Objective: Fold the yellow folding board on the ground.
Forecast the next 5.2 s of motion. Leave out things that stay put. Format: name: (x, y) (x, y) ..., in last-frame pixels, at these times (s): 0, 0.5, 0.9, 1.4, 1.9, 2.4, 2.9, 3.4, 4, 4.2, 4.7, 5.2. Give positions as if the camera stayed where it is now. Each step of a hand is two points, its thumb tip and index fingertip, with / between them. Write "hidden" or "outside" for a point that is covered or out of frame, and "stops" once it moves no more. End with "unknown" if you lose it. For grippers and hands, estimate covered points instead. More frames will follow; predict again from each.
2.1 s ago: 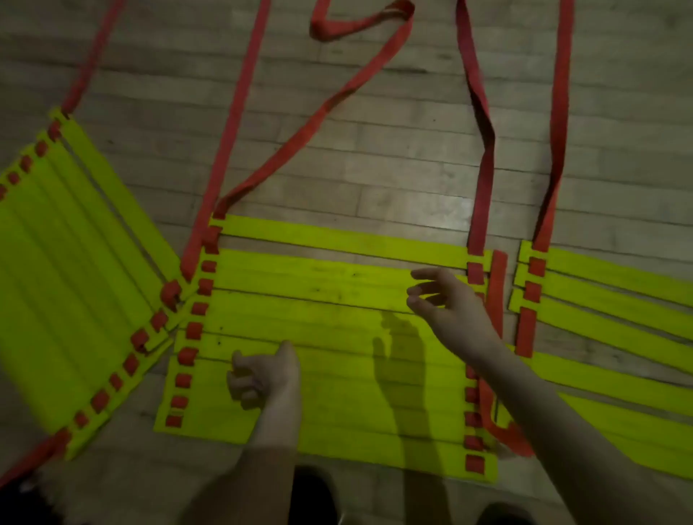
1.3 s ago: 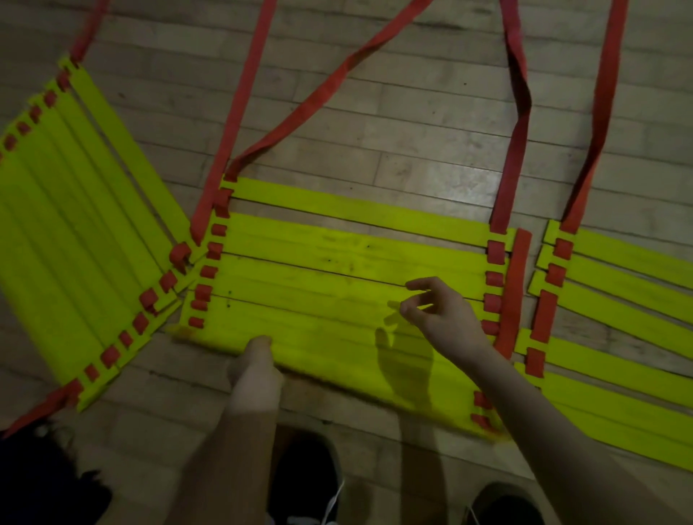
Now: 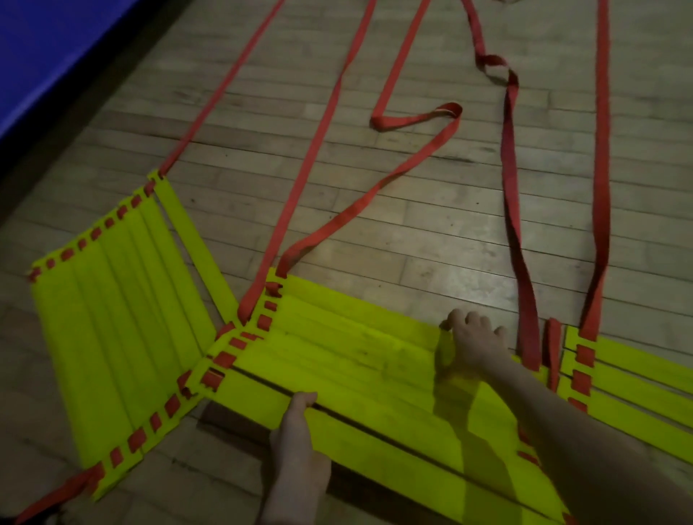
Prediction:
yellow slatted folding board with red straps: (379, 395) (406, 386) hidden hidden hidden hidden hidden hidden hidden hidden hidden hidden
left hand: (320, 394)/(312, 391) (338, 366)/(338, 346) unknown
right hand: (438, 371)/(449, 322) (454, 379)/(440, 354) outside unknown

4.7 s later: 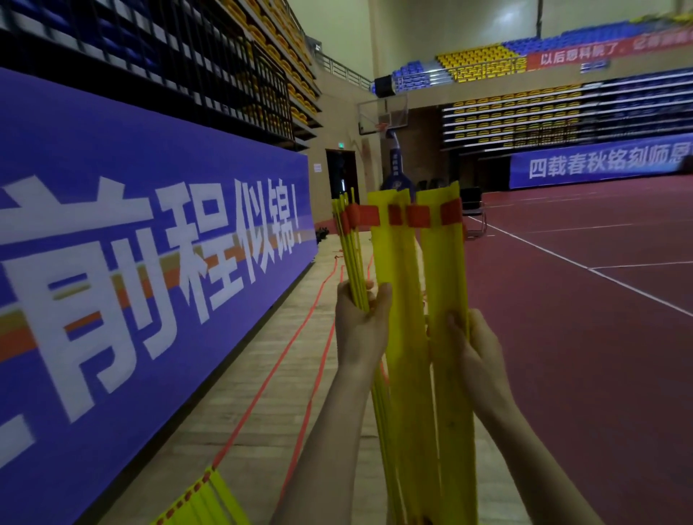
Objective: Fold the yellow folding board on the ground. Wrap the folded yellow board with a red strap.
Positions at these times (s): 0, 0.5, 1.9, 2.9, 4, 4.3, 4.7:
yellow slatted folding board with red straps: (422, 357) (411, 362) (403, 359) (400, 357) (390, 316) (391, 360) (378, 349)
left hand: (384, 278)/(376, 280) (392, 294)/(400, 293) (369, 278)/(369, 280) (415, 267)/(416, 273) (425, 308)/(400, 254) (435, 337)/(436, 328) (412, 323)/(410, 290)
right hand: (443, 309)/(436, 320) (430, 301)/(412, 306) (402, 312)/(399, 304) (394, 279)/(386, 279) (410, 238)/(423, 264) (436, 217)/(427, 241) (446, 269)/(452, 295)

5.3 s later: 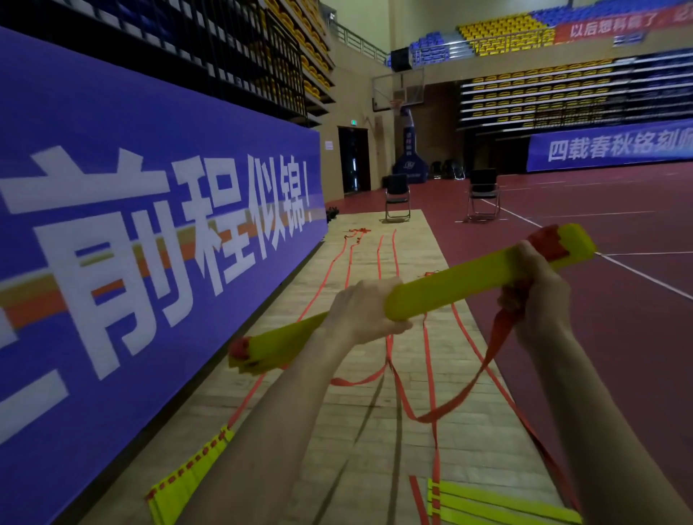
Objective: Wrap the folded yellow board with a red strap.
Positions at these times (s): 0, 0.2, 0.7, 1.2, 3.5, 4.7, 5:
yellow slatted folding board with red straps: (412, 300) (397, 291) (409, 301) (465, 309) (463, 305) (439, 297) (445, 301)
left hand: (412, 319)/(405, 288) (389, 304)/(390, 276) (407, 313)/(404, 286) (385, 333)/(380, 298) (337, 356)/(333, 334) (321, 327)/(326, 300) (325, 369)/(330, 327)
right hand: (518, 241)/(517, 266) (510, 251)/(500, 282) (518, 256)/(515, 287) (543, 280)/(545, 299) (569, 259)/(574, 281) (519, 254)/(516, 285) (524, 256)/(535, 284)

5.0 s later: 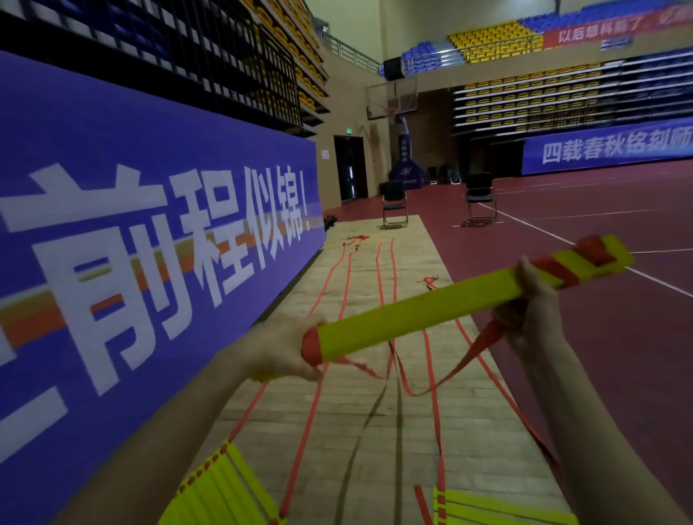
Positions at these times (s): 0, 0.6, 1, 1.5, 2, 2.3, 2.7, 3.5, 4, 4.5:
yellow slatted folding board with red straps: (439, 306) (440, 312) (437, 322) (445, 323) (437, 322) (452, 317) (447, 325) (455, 312) (449, 311) (437, 318)
left hand: (322, 377)/(327, 335) (329, 365)/(338, 322) (350, 419)/(356, 398) (358, 393)/(353, 349) (330, 354)/(335, 324) (358, 408)/(356, 380) (361, 378)/(355, 337) (374, 406)/(379, 386) (343, 375)/(346, 329) (361, 380)/(365, 343)
right hand: (515, 259)/(527, 287) (495, 279)/(505, 295) (497, 260)/(491, 290) (478, 294)/(491, 311) (445, 298)/(451, 316) (461, 287)/(476, 304) (440, 304)/(451, 326) (427, 304)/(430, 316) (435, 291)/(445, 318) (424, 304)/(426, 335)

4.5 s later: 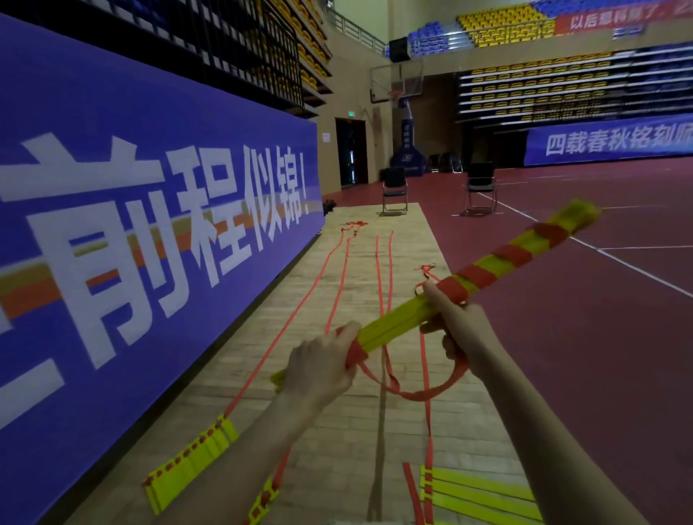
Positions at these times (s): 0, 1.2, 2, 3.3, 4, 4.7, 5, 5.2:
yellow slatted folding board with red straps: (435, 300) (456, 293) (452, 309) (502, 292) (511, 330) (489, 332) (513, 321) (513, 327)
left hand: (357, 358)/(362, 322) (368, 348)/(361, 306) (385, 363)/(365, 326) (403, 374)/(388, 335) (411, 415)/(398, 384) (384, 387)/(381, 346) (408, 424)/(402, 407) (377, 385)/(377, 349)
right hand: (422, 285)/(423, 316) (430, 283)/(427, 307) (425, 305)/(435, 319) (432, 300)/(439, 320) (442, 343)/(448, 367) (439, 323)/(436, 362) (434, 344)/(440, 373) (424, 332)/(427, 369)

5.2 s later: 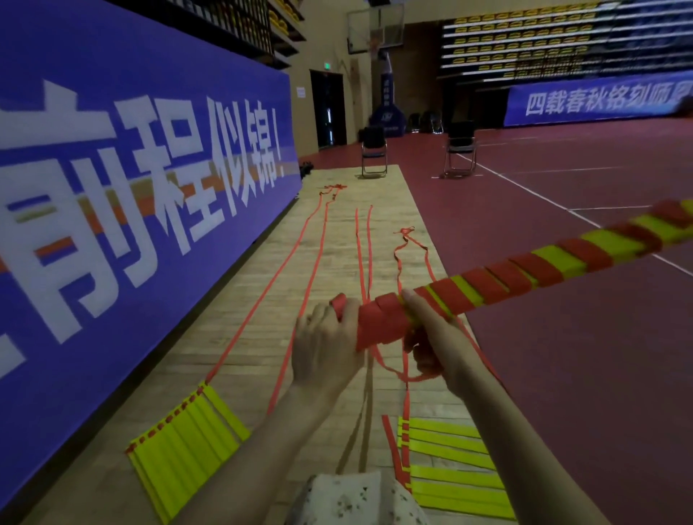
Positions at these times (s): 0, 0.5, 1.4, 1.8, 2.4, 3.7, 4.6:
yellow slatted folding board with red straps: (493, 284) (501, 273) (489, 258) (486, 238) (437, 252) (455, 273) (425, 258)
left hand: (353, 347)/(352, 311) (385, 358)/(367, 331) (384, 374)/(380, 354) (384, 348)/(387, 331) (353, 319)/(346, 259) (327, 283)/(343, 265) (337, 318)/(336, 282)
right hand: (401, 292)/(403, 329) (399, 296)/(408, 322) (405, 345)/(407, 335) (381, 345)/(391, 362) (408, 260)/(421, 309) (390, 255)/(383, 294) (378, 267)/(375, 289)

